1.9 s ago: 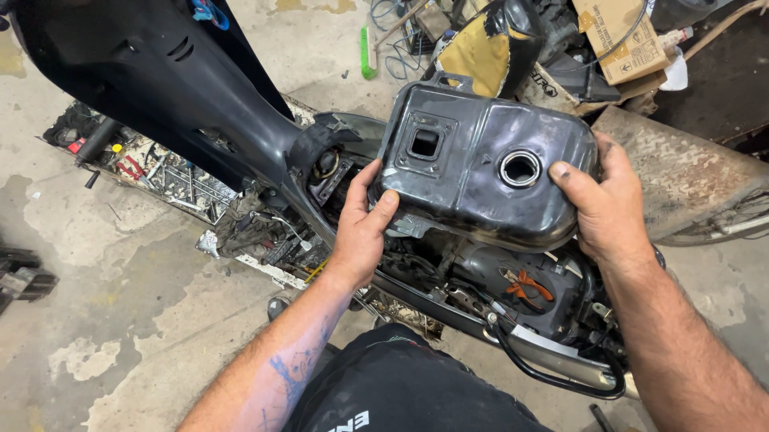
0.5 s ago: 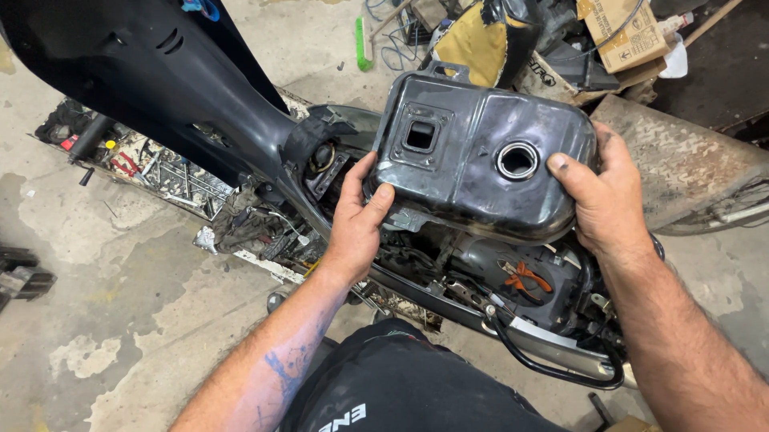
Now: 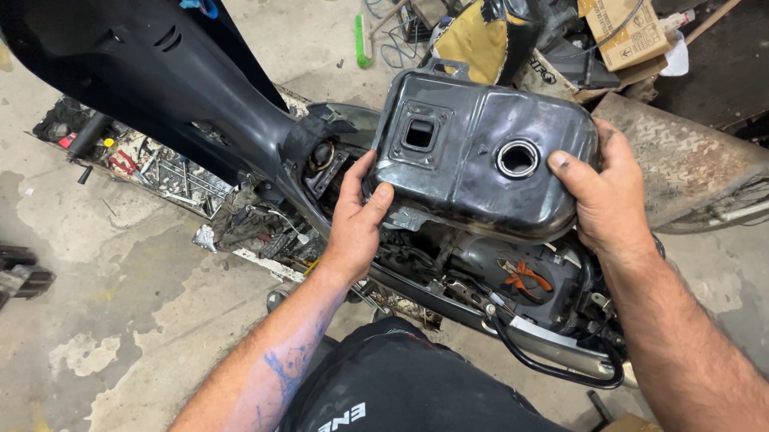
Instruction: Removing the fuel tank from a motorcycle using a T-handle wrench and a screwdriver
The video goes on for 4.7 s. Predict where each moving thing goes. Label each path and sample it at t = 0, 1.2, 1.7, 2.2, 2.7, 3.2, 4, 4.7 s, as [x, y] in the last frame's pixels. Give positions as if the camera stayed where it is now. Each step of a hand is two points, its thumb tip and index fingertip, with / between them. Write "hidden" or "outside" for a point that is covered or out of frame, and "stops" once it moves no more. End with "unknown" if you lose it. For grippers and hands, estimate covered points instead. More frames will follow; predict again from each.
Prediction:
right hand: [557, 158]/[582, 122] [558, 157]/[583, 121] [559, 162]/[583, 124] [560, 167]/[586, 127] [561, 170]/[585, 130] [559, 173]/[586, 129] stops

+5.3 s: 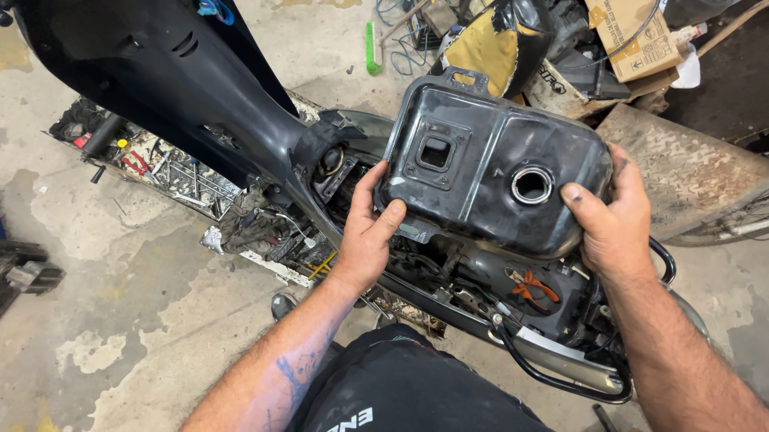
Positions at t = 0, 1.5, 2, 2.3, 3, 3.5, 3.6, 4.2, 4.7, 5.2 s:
black metal fuel tank: [496, 167] [420, 198] [408, 199] [442, 186] [489, 151] [492, 146] [493, 149] [493, 146] [493, 150] [502, 152]
left hand: [400, 205]/[383, 165] [403, 207]/[392, 162] [376, 225]/[361, 177] [387, 213]/[368, 178] [393, 176]/[385, 165] [394, 162]/[392, 158] [393, 161]/[392, 160] [388, 158]/[392, 159] [390, 152]/[394, 156] [396, 150]/[397, 144]

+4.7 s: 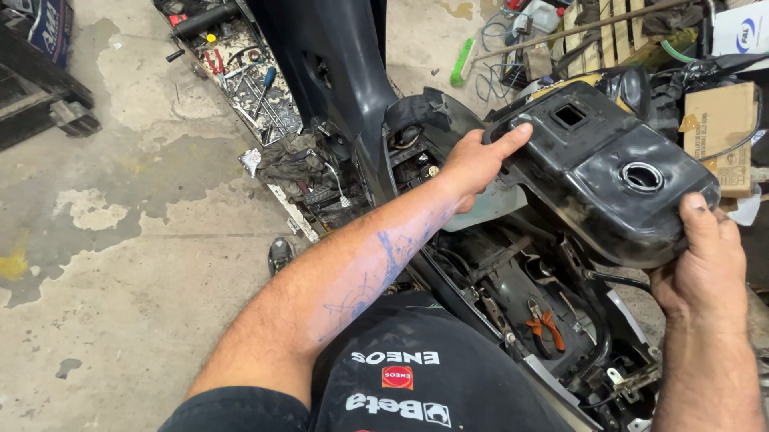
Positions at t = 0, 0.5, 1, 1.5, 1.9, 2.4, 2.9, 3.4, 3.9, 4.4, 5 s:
black metal fuel tank: [608, 170] [611, 178] [619, 182] stops
left hand: [528, 127]/[509, 140] [535, 128]/[516, 131] [539, 137]/[522, 135] [541, 137]/[523, 136] [540, 147]/[524, 138] [528, 151]/[517, 142] stops
right hand: [689, 195]/[696, 195] [688, 211]/[688, 204] [695, 217]/[697, 213] [707, 217]/[709, 219] [689, 232]/[700, 224] [696, 227]/[716, 211] stops

